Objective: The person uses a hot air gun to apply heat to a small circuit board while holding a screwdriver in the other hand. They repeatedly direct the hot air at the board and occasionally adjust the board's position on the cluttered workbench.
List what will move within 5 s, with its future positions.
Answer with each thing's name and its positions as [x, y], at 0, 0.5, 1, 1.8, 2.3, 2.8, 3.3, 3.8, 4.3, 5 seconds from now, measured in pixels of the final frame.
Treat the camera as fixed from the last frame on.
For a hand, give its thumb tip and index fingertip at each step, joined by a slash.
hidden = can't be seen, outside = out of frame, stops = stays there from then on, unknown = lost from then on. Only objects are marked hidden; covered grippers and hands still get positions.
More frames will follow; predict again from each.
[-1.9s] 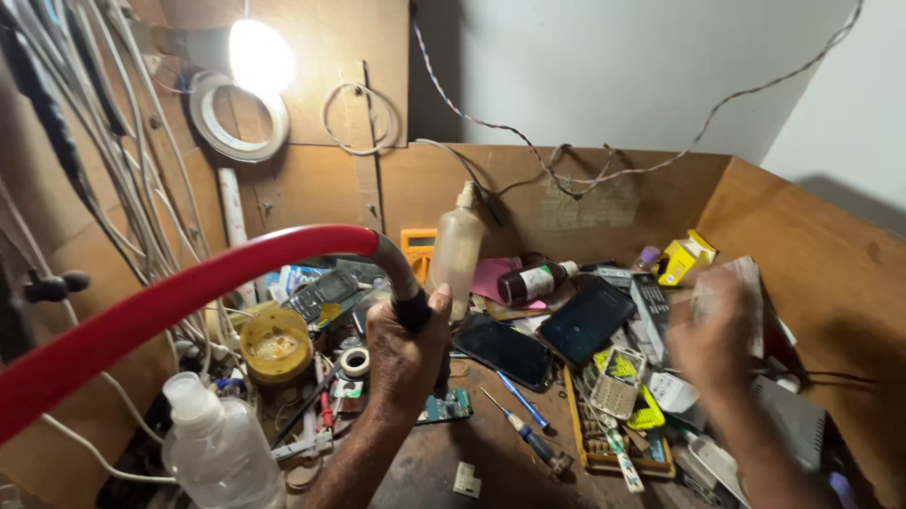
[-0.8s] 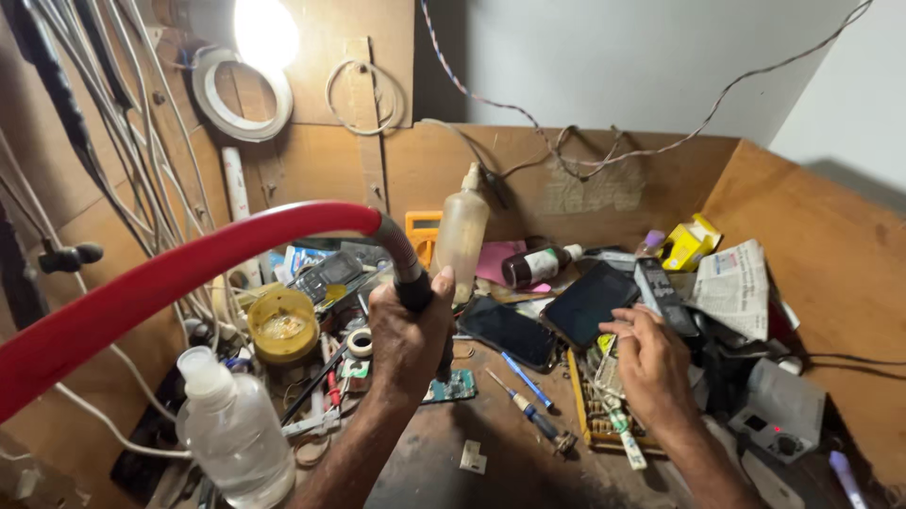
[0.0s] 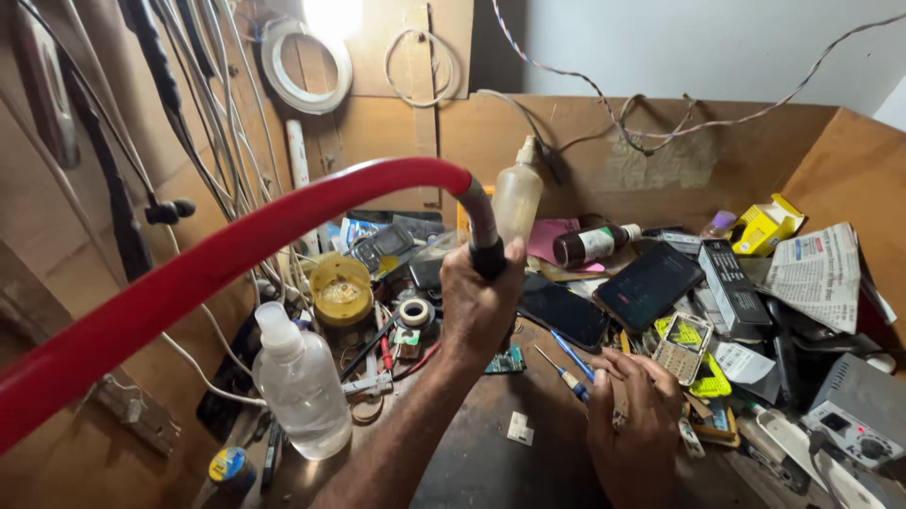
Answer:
hot air gun with red hose: [488, 259] [470, 252] [487, 263] [490, 259] [468, 252] [481, 264] [488, 259] [466, 253] [483, 260] [481, 257]
right hand: [601, 375]/[605, 359] [605, 371]/[612, 358] [602, 369]/[609, 355] [600, 371]/[609, 358] [604, 372]/[611, 361] [600, 372]/[609, 360] [604, 373]/[611, 361] [606, 371]/[615, 359] [601, 370]/[611, 363] [583, 378]/[590, 369]

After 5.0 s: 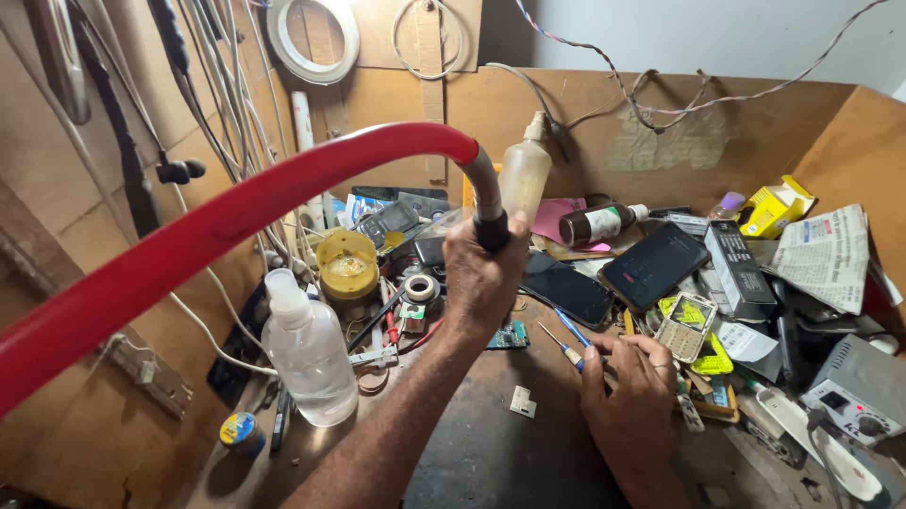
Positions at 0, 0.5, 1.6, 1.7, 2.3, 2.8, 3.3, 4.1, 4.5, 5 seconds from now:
hot air gun with red hose: [491, 232] [478, 226] [480, 235] [485, 237] [474, 225] [486, 234] [484, 227] [480, 228] [474, 229] [496, 233]

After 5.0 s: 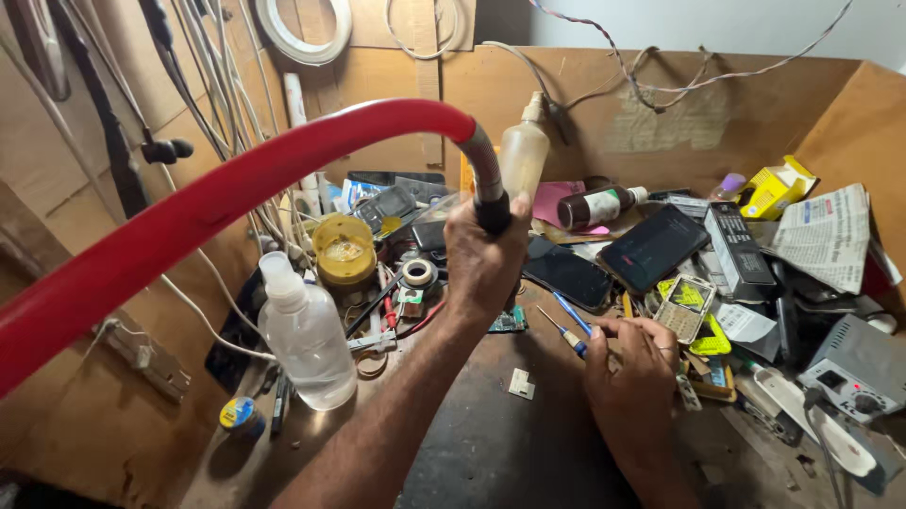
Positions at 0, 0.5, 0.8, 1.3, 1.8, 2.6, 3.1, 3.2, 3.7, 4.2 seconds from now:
hot air gun with red hose: [494, 215] [473, 204] [479, 206] [479, 208] [495, 216] [487, 214] [473, 209] stops

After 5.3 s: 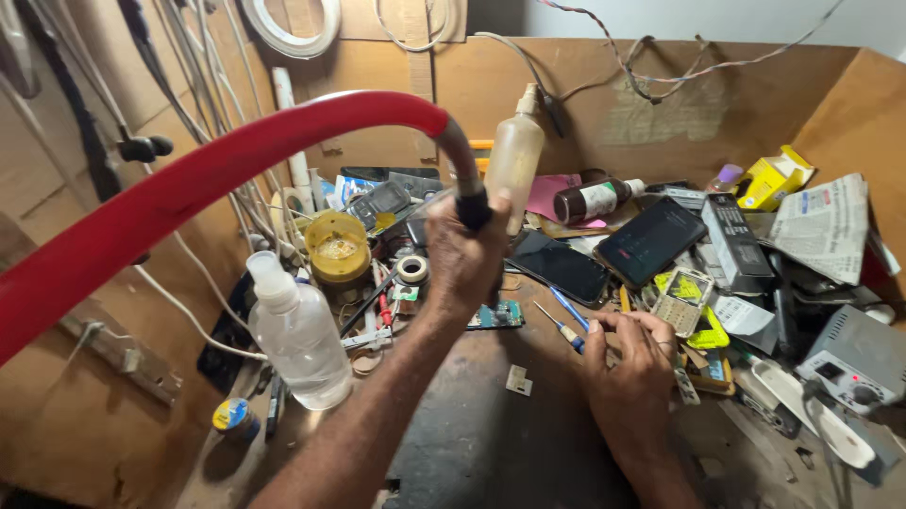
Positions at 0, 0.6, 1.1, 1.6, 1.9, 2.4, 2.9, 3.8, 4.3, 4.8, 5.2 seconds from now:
hot air gun with red hose: [473, 209] [475, 202] [480, 213] [496, 216] [485, 217] [482, 209] [471, 201] [488, 205] [472, 209] [474, 215] [475, 218]
right hand: [595, 327]/[599, 321] [596, 329]/[600, 324] [593, 328]/[599, 323] [593, 327]/[601, 321] [593, 327]/[598, 320] [596, 329]/[601, 322] [597, 329]/[602, 321] [597, 326]/[601, 319] [596, 329]/[604, 322] [597, 330]/[604, 324] [650, 275]/[655, 243]

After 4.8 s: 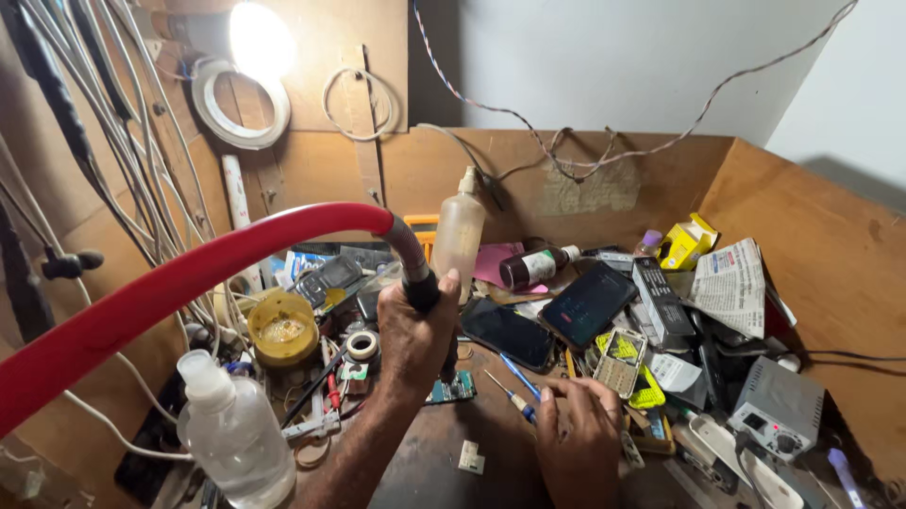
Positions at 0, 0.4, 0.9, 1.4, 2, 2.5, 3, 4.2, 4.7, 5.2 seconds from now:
right hand: [550, 395]/[556, 388] [595, 335]/[597, 304] [601, 320]/[605, 295] [597, 330]/[591, 302] [566, 393]/[575, 369] [561, 393]/[569, 372] [556, 392]/[563, 374] [561, 392]/[571, 375] stops

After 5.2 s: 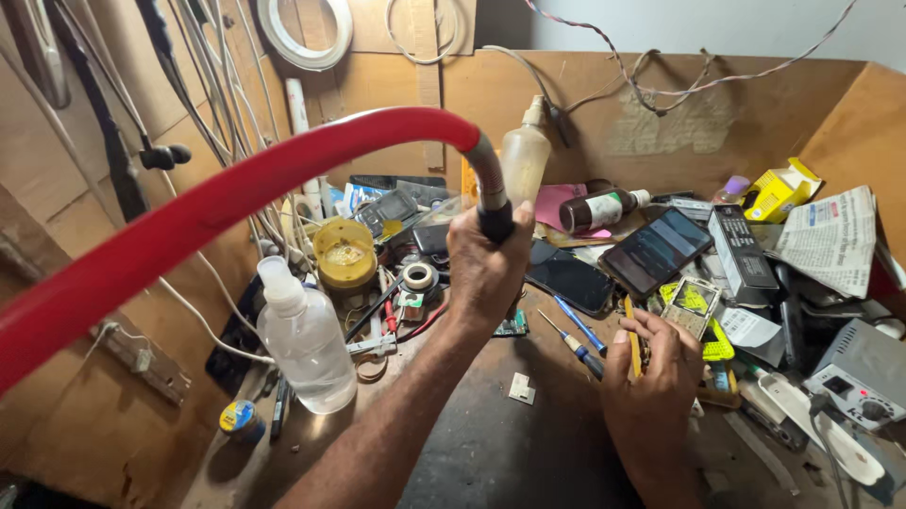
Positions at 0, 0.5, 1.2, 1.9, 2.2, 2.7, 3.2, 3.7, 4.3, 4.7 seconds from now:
hot air gun with red hose: [497, 222] [482, 208] [487, 215] [493, 216] [484, 220] [487, 211] [473, 214] [487, 217] [473, 210] [470, 205]
left hand: [524, 205]/[519, 239] [513, 198]/[512, 230] [516, 200]/[513, 230] [522, 199]/[517, 234] [517, 202]/[514, 229] [514, 198]/[512, 228] [511, 201]/[506, 231] [516, 200]/[513, 229] [511, 200]/[508, 231] [507, 195]/[507, 226]

